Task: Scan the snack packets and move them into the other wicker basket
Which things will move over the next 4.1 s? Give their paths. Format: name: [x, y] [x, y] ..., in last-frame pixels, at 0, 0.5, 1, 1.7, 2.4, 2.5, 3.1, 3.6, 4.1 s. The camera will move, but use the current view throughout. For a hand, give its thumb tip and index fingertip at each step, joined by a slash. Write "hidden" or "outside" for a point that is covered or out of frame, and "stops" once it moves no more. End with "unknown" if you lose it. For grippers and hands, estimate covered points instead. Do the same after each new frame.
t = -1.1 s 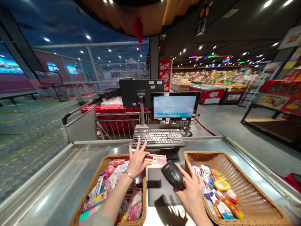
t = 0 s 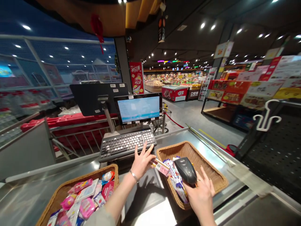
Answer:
black handheld barcode scanner: [186, 171] [171, 171] [157, 171] [128, 184] [126, 186] [125, 186] [122, 193] [121, 197] [119, 199]
long pink and brown snack packet: [161, 166] hidden hidden [178, 175] stops
left hand: [153, 164]/[156, 158] [157, 162]/[161, 150] [129, 178]/[130, 163] [93, 207]/[99, 190] [97, 208]/[102, 201] [97, 208]/[102, 201] [83, 209]/[84, 208] [76, 207]/[79, 211] [96, 217]/[99, 203]

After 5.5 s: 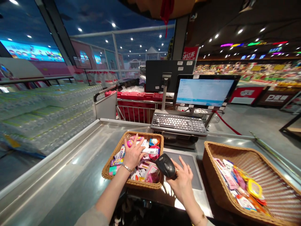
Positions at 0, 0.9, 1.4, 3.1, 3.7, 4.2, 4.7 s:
black handheld barcode scanner: [166, 166] [168, 168] [182, 165] [239, 167] [198, 155] [182, 152] [180, 150]
white and purple snack packet: [150, 151] [152, 149] [161, 148] hidden [235, 182] stops
left hand: [146, 153]/[146, 149] [146, 150]/[148, 148] [156, 148]/[156, 145] [193, 147]/[197, 136] [158, 152]/[160, 141] [144, 169]/[147, 160] [146, 170]/[146, 164]
right hand: [170, 176]/[166, 170] [173, 179]/[168, 172] [183, 175]/[182, 166] [235, 172]/[239, 169] [197, 162]/[199, 159] [180, 158]/[182, 156] [179, 158]/[180, 155]

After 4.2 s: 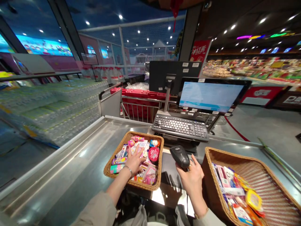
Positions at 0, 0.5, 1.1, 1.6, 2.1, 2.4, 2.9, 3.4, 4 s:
black handheld barcode scanner: [180, 158] [178, 156] [174, 155] [164, 154] [166, 153] [168, 150] [167, 147] [166, 147] [185, 151]
long pink and brown snack packet: [142, 165] [145, 163] [144, 150] [147, 142] [152, 139] [154, 137] [154, 135] [153, 135] [167, 138]
left hand: [143, 170]/[146, 160] [145, 170]/[145, 164] [140, 153]/[141, 147] [141, 146]/[143, 140] [147, 142]/[150, 135] [149, 140]/[152, 134] [149, 138]/[151, 132] [148, 137]/[150, 131] [163, 138]/[165, 132]
right hand: [178, 164]/[180, 161] [177, 163]/[178, 160] [174, 163]/[174, 158] [167, 163]/[165, 157] [171, 162]/[167, 157] [174, 159]/[169, 153] [174, 156]/[169, 151] [173, 155]/[168, 149] [189, 162]/[185, 155]

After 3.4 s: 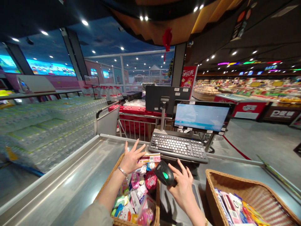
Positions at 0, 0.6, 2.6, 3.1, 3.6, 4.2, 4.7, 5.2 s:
black handheld barcode scanner: [165, 174] [184, 178] hidden [224, 195] [191, 184] [182, 183] stops
long pink and brown snack packet: [150, 158] [165, 160] [245, 206] stops
left hand: [145, 162]/[147, 154] [160, 163]/[163, 155] [216, 183]/[218, 166] [180, 179]/[181, 165] [152, 178]/[154, 166] [148, 177]/[147, 165] [153, 167]/[151, 161] [152, 165]/[151, 163]
right hand: [172, 184]/[166, 176] [191, 193]/[186, 183] unknown

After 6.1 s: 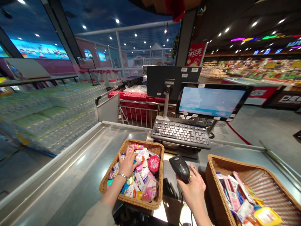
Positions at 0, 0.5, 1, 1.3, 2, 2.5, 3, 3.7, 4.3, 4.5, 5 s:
black handheld barcode scanner: [180, 168] [181, 168] [181, 169] [182, 169] [183, 170] [184, 170] [181, 171] [185, 171] [192, 176] [194, 176] [198, 180]
white egg-shaped candy: hidden hidden hidden hidden [136, 159] [136, 159] [136, 158] [140, 156] [161, 155] [167, 155] [179, 156]
left hand: [138, 160]/[138, 155] [138, 160]/[134, 159] [136, 158]/[136, 158] [136, 157]/[137, 156] [135, 155]/[136, 155] [134, 152]/[136, 150] [135, 164]/[136, 153] [141, 161]/[141, 153] [160, 161]/[160, 152] [166, 160]/[167, 151] [176, 160]/[178, 152]
right hand: [179, 176]/[180, 172] [180, 177]/[181, 174] [180, 177]/[181, 174] [180, 178]/[182, 174] [181, 179]/[183, 174] [183, 179]/[185, 176] [180, 179]/[181, 175] [184, 180]/[186, 175] [194, 187]/[194, 178] [197, 188]/[196, 178] [204, 196]/[199, 181]

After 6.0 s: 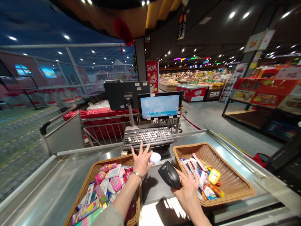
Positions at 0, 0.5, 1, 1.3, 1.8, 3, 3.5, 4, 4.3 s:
black handheld barcode scanner: [169, 175] [170, 176] [169, 177] [169, 178] [176, 174] [220, 172] [208, 166] [177, 163] [166, 164]
white egg-shaped candy: [155, 158] [153, 156] [151, 155] [151, 154] [155, 153] [192, 155] hidden hidden hidden
left hand: [153, 162]/[154, 153] [151, 159]/[153, 150] [149, 156]/[153, 149] [149, 155]/[153, 149] [153, 156]/[156, 148] [185, 158]/[192, 148] [171, 157]/[173, 144] [140, 168]/[140, 154] [126, 176]/[124, 161]
right hand: [176, 185]/[170, 175] [179, 187]/[172, 178] [179, 187]/[173, 181] [178, 188]/[171, 179] [182, 183]/[178, 173] [217, 177]/[220, 174] [205, 172]/[208, 171] [176, 171]/[179, 166] [165, 172]/[167, 169]

